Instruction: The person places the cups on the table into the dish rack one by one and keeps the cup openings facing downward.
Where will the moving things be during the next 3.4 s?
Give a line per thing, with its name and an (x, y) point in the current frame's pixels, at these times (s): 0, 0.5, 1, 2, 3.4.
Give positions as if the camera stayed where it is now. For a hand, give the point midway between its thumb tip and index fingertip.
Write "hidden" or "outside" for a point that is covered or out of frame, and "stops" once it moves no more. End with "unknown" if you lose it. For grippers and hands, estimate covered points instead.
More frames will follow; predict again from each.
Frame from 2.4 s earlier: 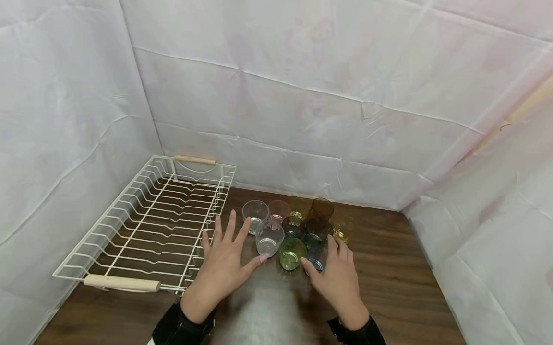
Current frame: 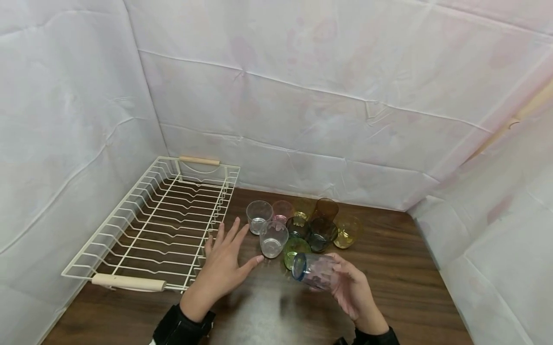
blue glass cup: (314, 270) (321, 261) (321, 258) (304, 265) (232, 212)
right hand: (326, 265) (326, 257) (328, 255) (308, 262) (305, 249)

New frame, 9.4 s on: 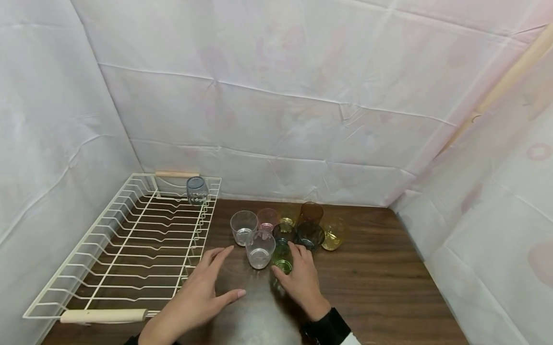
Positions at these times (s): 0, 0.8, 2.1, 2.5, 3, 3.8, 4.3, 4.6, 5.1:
green glass cup: (283, 258) (283, 259) (295, 255) (302, 257) (305, 258) (302, 260) (297, 264) (294, 265) (290, 267)
left hand: (238, 270) (242, 272) (243, 272) (242, 273) (243, 275) (269, 258) (296, 260) (296, 263) (293, 265)
right hand: (280, 256) (281, 258) (304, 249) (310, 253) (312, 255) (308, 256) (303, 260) (301, 262) (296, 261)

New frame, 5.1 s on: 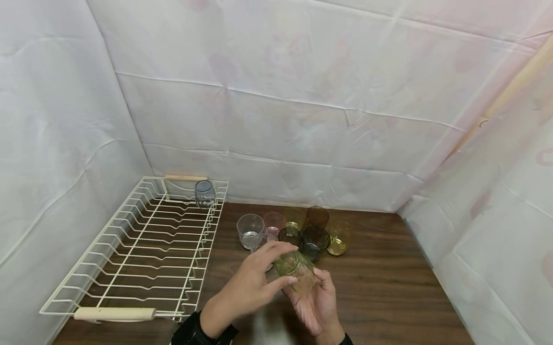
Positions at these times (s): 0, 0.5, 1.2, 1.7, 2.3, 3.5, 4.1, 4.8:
green glass cup: (296, 269) (289, 271) (255, 257) (209, 232) (199, 226) (201, 214) (201, 210) (202, 209)
left hand: (298, 268) (292, 267) (255, 250) (212, 225) (197, 217) (198, 208) (199, 203) (199, 202)
right hand: (301, 264) (295, 265) (284, 269) (301, 268) (318, 270) stops

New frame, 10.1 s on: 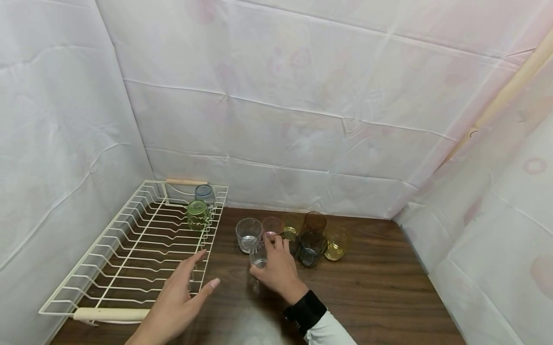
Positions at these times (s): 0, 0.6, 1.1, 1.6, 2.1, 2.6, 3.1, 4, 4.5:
tall clear glass cup: (260, 255) (268, 258) (279, 254) (285, 254) (286, 255) (278, 260) (276, 259) (265, 261) (229, 246)
left hand: (208, 266) (208, 266) (213, 268) (213, 270) (228, 267) (263, 258) (271, 256) (257, 252) (219, 236)
right hand: (257, 253) (275, 250) (292, 253) (293, 255) (295, 257) (286, 259) (284, 259) (279, 261) (275, 265)

